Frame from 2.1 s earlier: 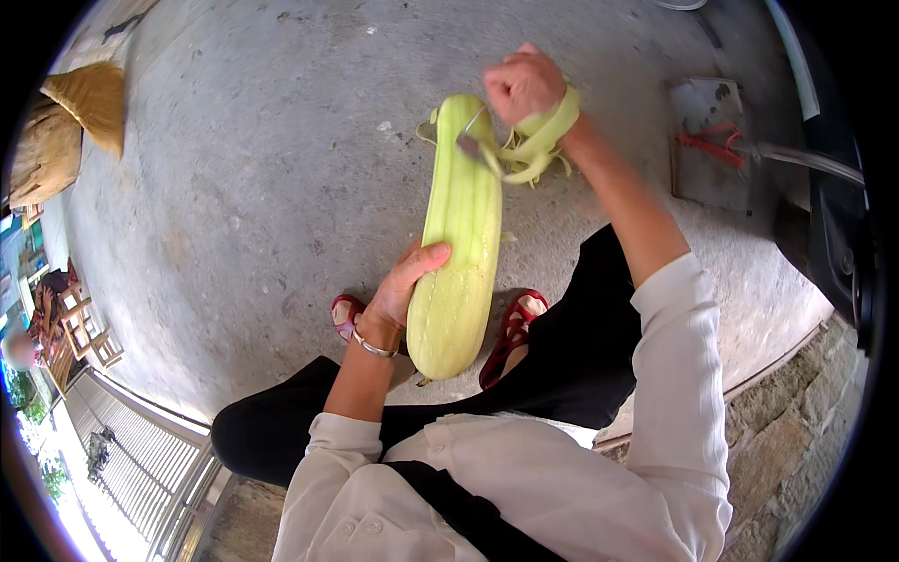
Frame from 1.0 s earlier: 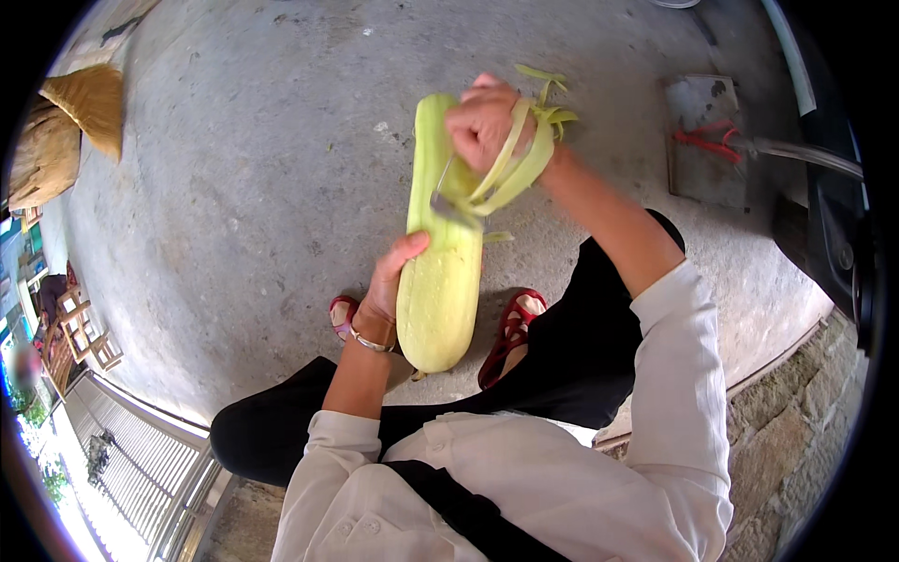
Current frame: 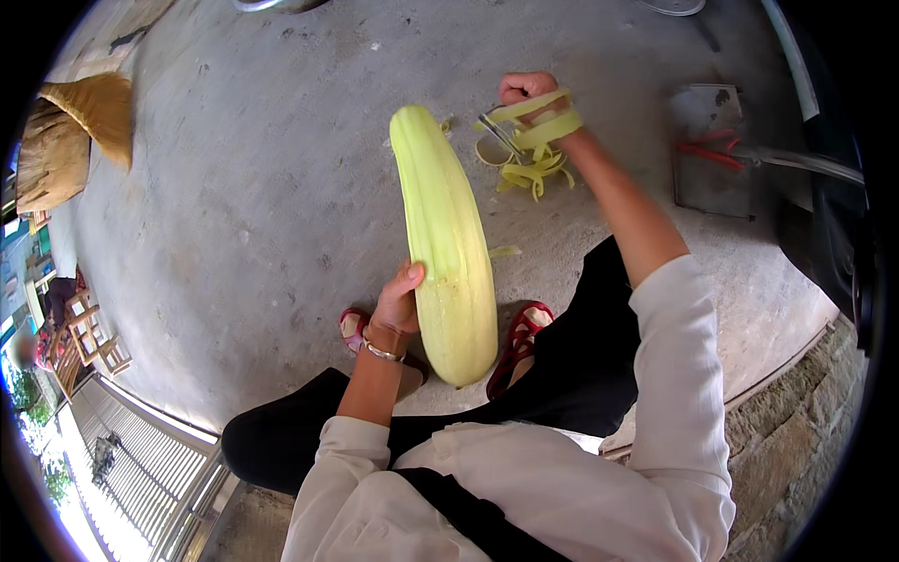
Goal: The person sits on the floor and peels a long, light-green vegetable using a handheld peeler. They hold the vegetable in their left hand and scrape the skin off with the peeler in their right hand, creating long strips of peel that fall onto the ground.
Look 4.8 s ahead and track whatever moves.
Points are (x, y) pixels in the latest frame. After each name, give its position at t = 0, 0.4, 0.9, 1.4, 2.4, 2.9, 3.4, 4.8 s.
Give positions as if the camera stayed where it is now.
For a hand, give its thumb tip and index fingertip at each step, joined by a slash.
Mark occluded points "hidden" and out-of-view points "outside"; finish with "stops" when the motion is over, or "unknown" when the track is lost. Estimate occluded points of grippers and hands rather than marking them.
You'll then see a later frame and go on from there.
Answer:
long light-green vegetable: (447, 242) (444, 246) (465, 261) (459, 253) (465, 245) (451, 249) (472, 261) (323, 229)
metal handheld peeler: (500, 129) (462, 252) (482, 158) (494, 152) (482, 214) (475, 253) (501, 125) (468, 165)
left hand: (413, 267)/(454, 248) (419, 261)/(469, 251) (444, 281)/(488, 267) (440, 274)/(478, 259) (434, 292)/(470, 261) (429, 250)/(467, 245) (446, 301)/(482, 272) (280, 248)/(310, 185)
right hand: (505, 100)/(521, 103) (464, 174)/(481, 182) (491, 110)/(507, 118) (502, 110)/(517, 115) (515, 99)/(518, 103) (467, 183)/(479, 189) (517, 81)/(528, 90) (463, 163)/(452, 172)

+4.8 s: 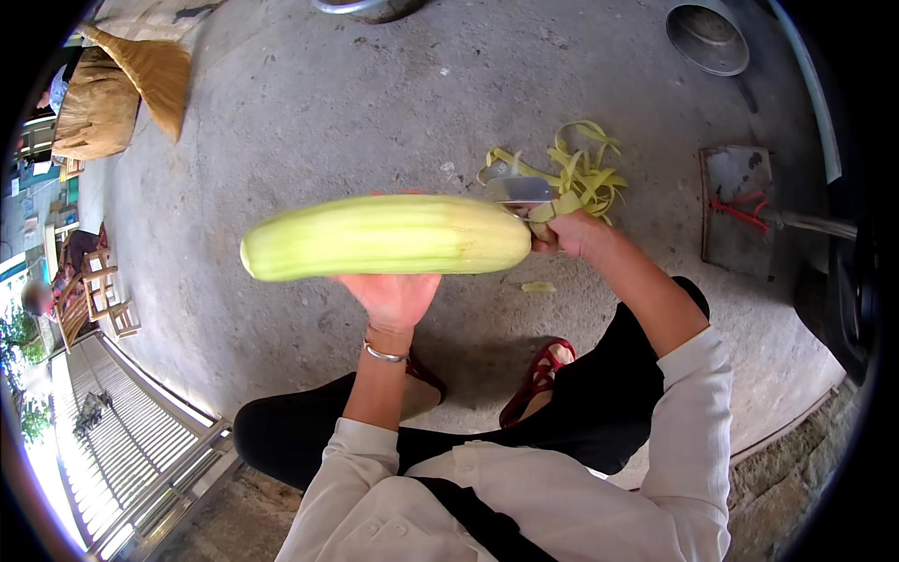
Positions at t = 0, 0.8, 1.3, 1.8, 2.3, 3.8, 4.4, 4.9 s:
long light-green vegetable: (386, 236) (490, 287) (500, 293) (497, 300) (501, 296) (496, 293) (502, 297) (494, 290)
metal handheld peeler: (523, 200) (517, 245) (524, 242) (519, 245) (529, 230) (561, 187) (518, 251) (535, 211)
left hand: (343, 246)/(380, 192) (488, 278)/(521, 264) (498, 281)/(526, 278) (500, 277)/(523, 280) (504, 281)/(522, 283) (482, 276)/(520, 279) (495, 279)/(526, 286) (476, 267)/(518, 277)
right hand: (519, 197)/(506, 204) (522, 170)/(545, 187) (520, 183)/(543, 193) (513, 203)/(530, 211) (529, 188)/(538, 195) (560, 157)/(568, 166) (513, 205)/(530, 213) (542, 174)/(555, 182)

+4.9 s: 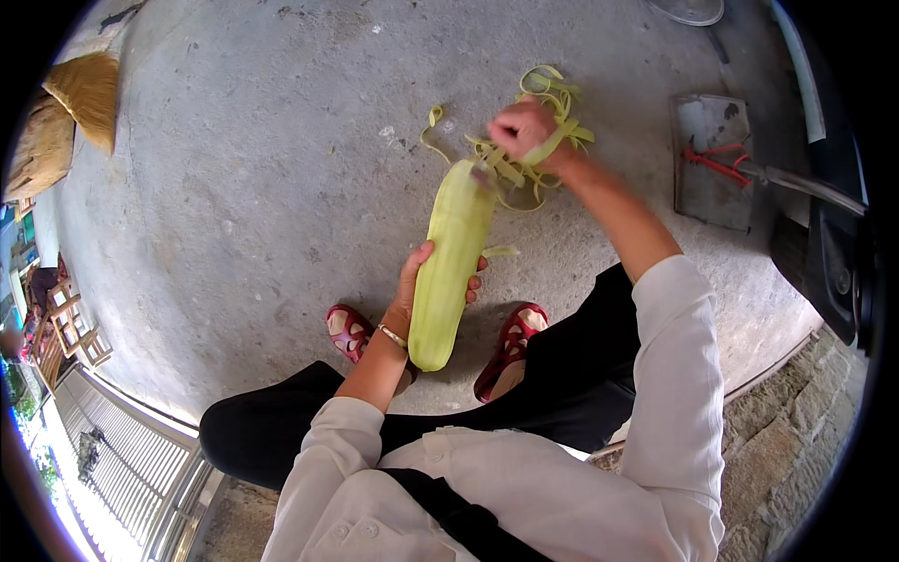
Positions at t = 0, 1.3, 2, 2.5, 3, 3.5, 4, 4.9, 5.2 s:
metal handheld peeler: (489, 171) (474, 172) (521, 137) (473, 217) (494, 160) (467, 212) (507, 147) (485, 157) (477, 178)
left hand: (428, 241)/(476, 245) (440, 240)/(478, 242) (426, 254)/(467, 249) (431, 259)/(457, 241) (447, 271)/(473, 256) (429, 265)/(464, 252) (432, 268)/(465, 253) (444, 283)/(467, 267) (444, 257)/(447, 238)
right hand: (493, 130)/(509, 138) (473, 127)/(489, 135) (521, 99)/(535, 108) (454, 168)/(479, 173) (493, 115)/(507, 122) (454, 161)/(476, 166) (500, 106)/(514, 116) (488, 116)/(500, 122) (474, 130)/(489, 137)

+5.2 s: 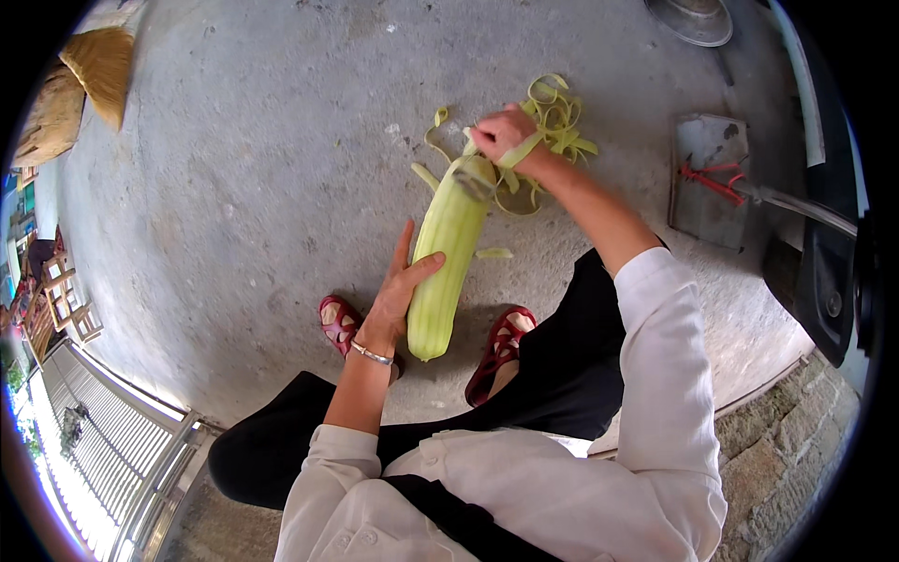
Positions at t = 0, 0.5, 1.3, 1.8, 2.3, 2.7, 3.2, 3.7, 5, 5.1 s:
metal handheld peeler: (475, 180) (473, 187) (475, 168) (459, 220) (492, 151) (463, 211) (465, 190) (474, 172) (473, 177) (458, 201)
left hand: (438, 253)/(441, 236) (434, 256)/(454, 250) (427, 252)/(456, 247) (416, 248)/(457, 246) (428, 237)/(455, 236) (412, 238)/(457, 234) (416, 240)/(459, 239) (411, 244)/(459, 238) (439, 234)/(472, 241) (437, 234)/(470, 242)
right hand: (475, 133)/(489, 140) (467, 139)/(482, 145) (483, 124)/(495, 132) (446, 166)/(468, 172) (493, 114)/(505, 122) (448, 160)/(469, 167) (460, 138)/(478, 145) (476, 129)/(493, 139) (475, 128)/(488, 136) (450, 152)/(473, 158)

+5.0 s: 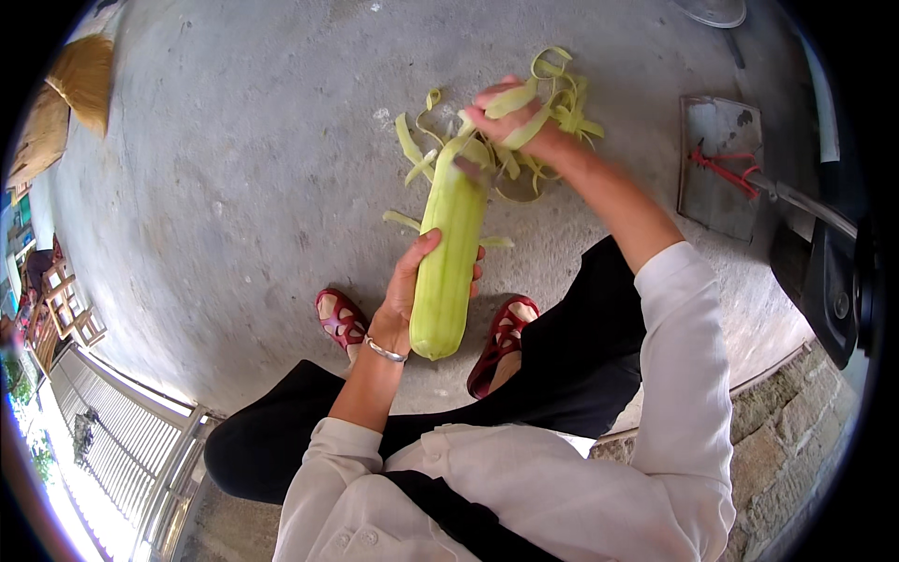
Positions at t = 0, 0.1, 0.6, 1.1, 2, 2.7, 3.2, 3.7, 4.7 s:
long light-green vegetable: (448, 249) (446, 251) (449, 247) (446, 258) (440, 251) (442, 242) (432, 250) (441, 248) (449, 230)
metal handheld peeler: (472, 163) (456, 189) (491, 133) (465, 205) (464, 191) (509, 130) (462, 197) (466, 178) (477, 133)
left hand: (435, 229)/(471, 233) (433, 229)/(469, 234) (438, 232)/(471, 232) (426, 239)/(477, 241) (432, 222)/(467, 227) (418, 231)/(467, 227) (407, 229)/(465, 225) (442, 226)/(470, 228) (445, 223)/(470, 228)
right hand: (473, 110)/(487, 118) (446, 137)/(471, 142) (497, 91)/(511, 100) (445, 154)/(471, 158) (454, 140)/(473, 148) (516, 91)/(527, 99) (448, 145)/(473, 148) (452, 129)/(476, 135) (493, 96)/(503, 104)

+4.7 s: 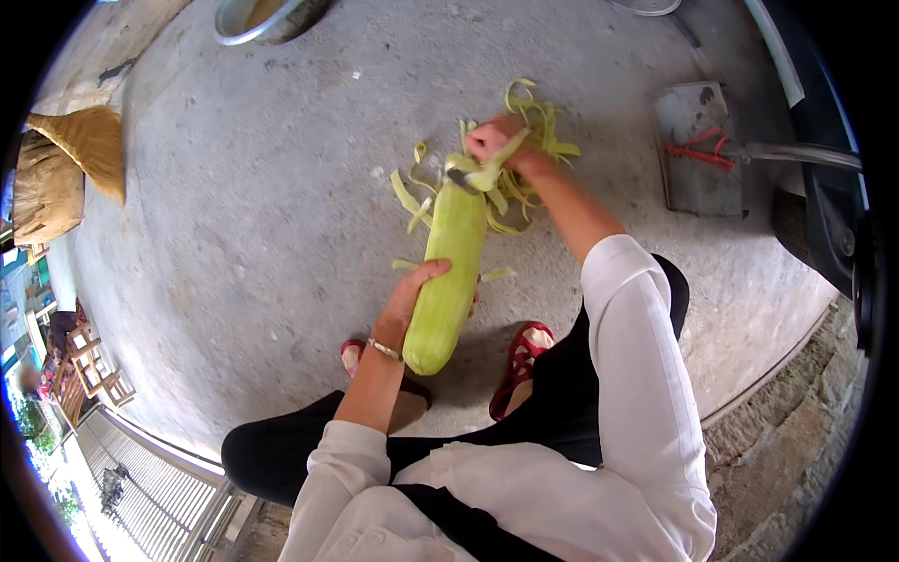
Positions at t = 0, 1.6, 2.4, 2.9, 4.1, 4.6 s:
long light-green vegetable: (449, 267) (446, 299) (466, 282) stops
metal handheld peeler: (465, 176) (466, 271) (489, 192) (490, 180) (481, 212) (484, 185)
left hand: (443, 260)/(470, 263) (426, 275)/(476, 270) (442, 266)/(486, 263) (453, 263)/(487, 267) (443, 261)/(485, 266) (442, 261)/(486, 265)
right hand: (473, 139)/(483, 144) (450, 215)/(469, 216) (488, 165)/(507, 168) (488, 141)/(502, 149) (472, 167)/(493, 171) (479, 143)/(496, 148)

